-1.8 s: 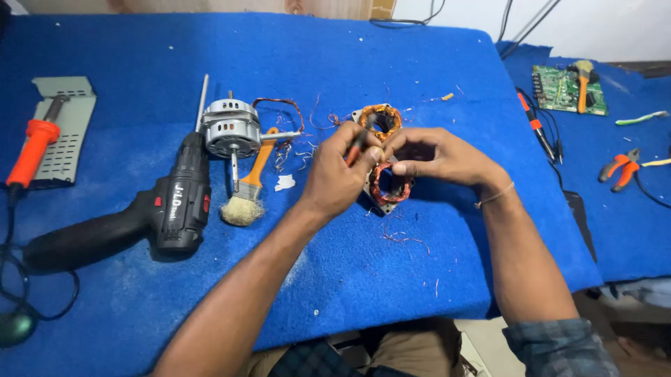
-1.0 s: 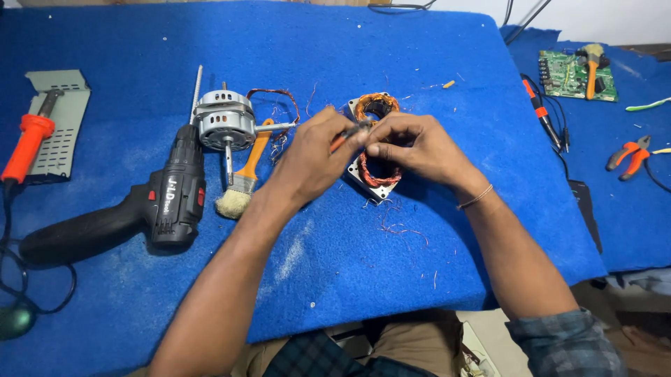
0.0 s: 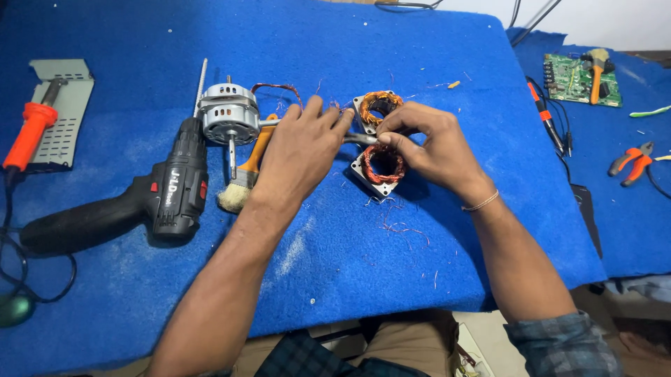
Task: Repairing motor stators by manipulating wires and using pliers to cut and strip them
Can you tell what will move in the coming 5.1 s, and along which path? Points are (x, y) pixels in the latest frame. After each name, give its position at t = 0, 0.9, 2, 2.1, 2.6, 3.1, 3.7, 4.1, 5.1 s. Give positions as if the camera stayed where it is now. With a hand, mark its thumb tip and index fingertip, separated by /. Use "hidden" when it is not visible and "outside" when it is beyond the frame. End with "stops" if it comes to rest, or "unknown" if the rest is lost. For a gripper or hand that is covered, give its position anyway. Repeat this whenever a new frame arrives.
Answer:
small orange-handled cutting pliers: (349, 138) (346, 137) (352, 140) (352, 140) (359, 143) (362, 150) (356, 141) (356, 144) (357, 151)
left hand: (339, 130)/(350, 115) (333, 124)/(349, 110) (339, 128)/(346, 115) (340, 128)/(348, 114) (347, 131)/(351, 120) (353, 142)/(347, 144) (343, 130)/(343, 120) (342, 130)/(347, 118) (344, 149)/(343, 159)

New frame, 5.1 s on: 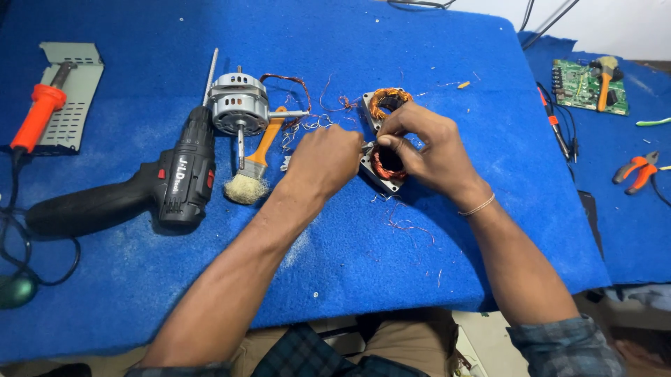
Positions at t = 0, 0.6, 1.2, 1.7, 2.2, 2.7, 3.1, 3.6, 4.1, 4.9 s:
small orange-handled cutting pliers: (365, 148) (336, 108) (341, 116) (328, 106) (334, 101) (337, 102) (336, 102) (336, 103) (328, 99) (335, 98)
left hand: (352, 145)/(350, 154) (356, 113)/(354, 130) (358, 120)/(355, 131) (349, 109)/(351, 118) (351, 104)/(353, 120) (354, 109)/(353, 124) (353, 110)/(353, 128) (351, 111)/(352, 123) (341, 98)/(347, 106) (344, 114)/(346, 93)
right hand: (377, 136)/(380, 138) (389, 117)/(391, 124) (452, 77)/(437, 97) (427, 85)/(421, 113) (424, 86)/(422, 112) (423, 97)/(421, 116) (414, 92)/(413, 112) (430, 89)/(425, 106) (442, 81)/(474, 49) (460, 81)/(456, 93)

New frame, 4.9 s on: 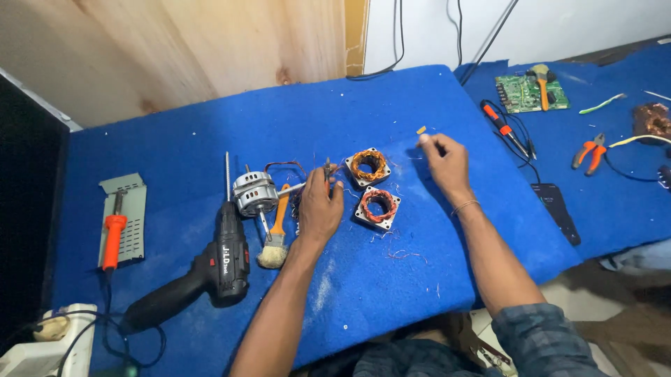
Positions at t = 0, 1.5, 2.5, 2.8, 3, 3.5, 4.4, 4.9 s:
small orange-handled cutting pliers: (328, 176) (347, 172) stops
left hand: (338, 186)/(336, 170) (360, 189)/(362, 183) (369, 197)/(371, 189) (362, 195)/(366, 188) (362, 198)/(367, 188) (362, 204)/(369, 192) stops
right hand: (419, 136)/(419, 145) (380, 176)/(377, 168) (370, 195)/(368, 187) stops

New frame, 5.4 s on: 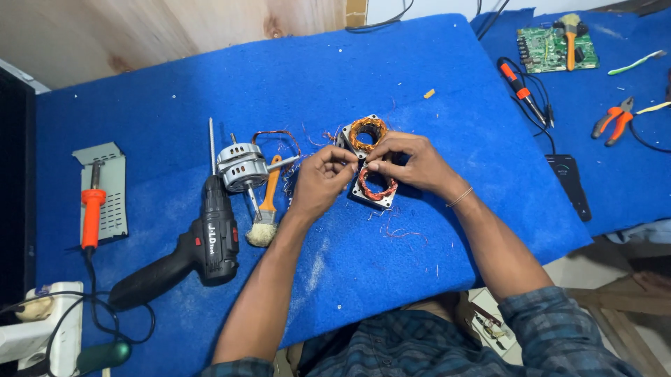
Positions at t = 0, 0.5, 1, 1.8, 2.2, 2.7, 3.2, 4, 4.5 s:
small orange-handled cutting pliers: (339, 142) (339, 142) (337, 159) (350, 127) (367, 133) (355, 155) (359, 165) (347, 158) (356, 168)
left hand: (352, 167)/(355, 155) (335, 156)/(330, 151) (340, 174)/(327, 168) (320, 147)/(343, 148) (337, 150)/(360, 153) (347, 161)/(355, 165) (364, 157)/(369, 187) (343, 146)/(358, 175) (370, 159)/(372, 194)
right hand: (368, 166)/(366, 160) (399, 133)/(404, 135) (423, 110)/(424, 104) (375, 154)/(373, 131) (368, 160)/(366, 156) (376, 155)/(367, 154) (389, 159)/(378, 176) (381, 154)/(366, 147) (389, 153)/(388, 167)

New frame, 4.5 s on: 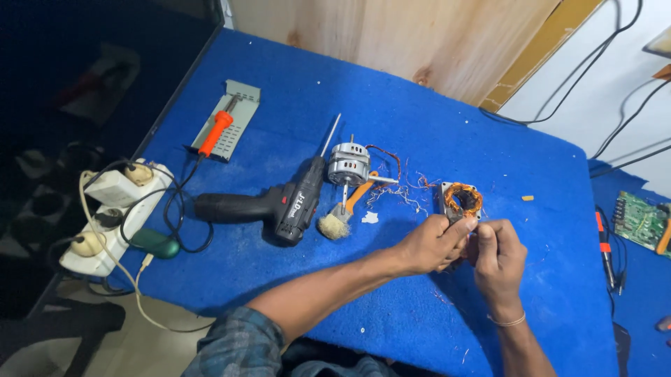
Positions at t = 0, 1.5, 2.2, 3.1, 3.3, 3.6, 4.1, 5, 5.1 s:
small orange-handled cutting pliers: (461, 220) (432, 188) (424, 186) (420, 188) (421, 185) (425, 186) (428, 193) (427, 200) (426, 199)
left hand: (472, 220)/(455, 250) (422, 170)/(410, 206) (417, 162)/(427, 191) (420, 164)/(419, 193) (428, 170)/(446, 183) (436, 178)/(451, 187) (438, 183)/(446, 194) (436, 187)/(421, 200) (437, 187)/(424, 201)
right hand: (486, 225)/(474, 237) (514, 213)/(501, 228) (492, 209)/(483, 217) (470, 215)/(464, 225) (470, 214)/(464, 222) (471, 215)/(464, 224) (469, 218)/(468, 233) stops

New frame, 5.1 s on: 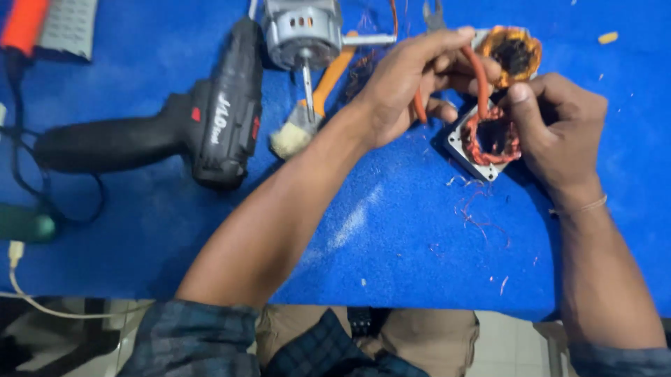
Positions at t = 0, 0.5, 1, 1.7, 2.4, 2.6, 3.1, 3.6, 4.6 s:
small orange-handled cutting pliers: (449, 61) (450, 62) (450, 64) (455, 74) (437, 60) (431, 56) (433, 49) (434, 37) (455, 65)
stator with red copper windings: (491, 139) (491, 139) (491, 139) (491, 139) (491, 139) (491, 139) (452, 146) (462, 156) (481, 135)
left hand: (472, 30)/(444, 68) (474, 31)/(440, 67) (475, 34)/(439, 69) (482, 45)/(491, 86) (459, 41)/(460, 48) (452, 45)/(452, 57) (450, 60)/(437, 58) (457, 62)/(442, 50) (428, 71)/(431, 82)
right hand: (518, 84)/(514, 107) (520, 85)/(520, 106) (521, 82)/(511, 102) (531, 86)/(520, 107) (499, 88)/(494, 102) (489, 107)/(485, 101) (450, 120)/(458, 107) (441, 145)/(439, 125) (502, 97)/(501, 91)

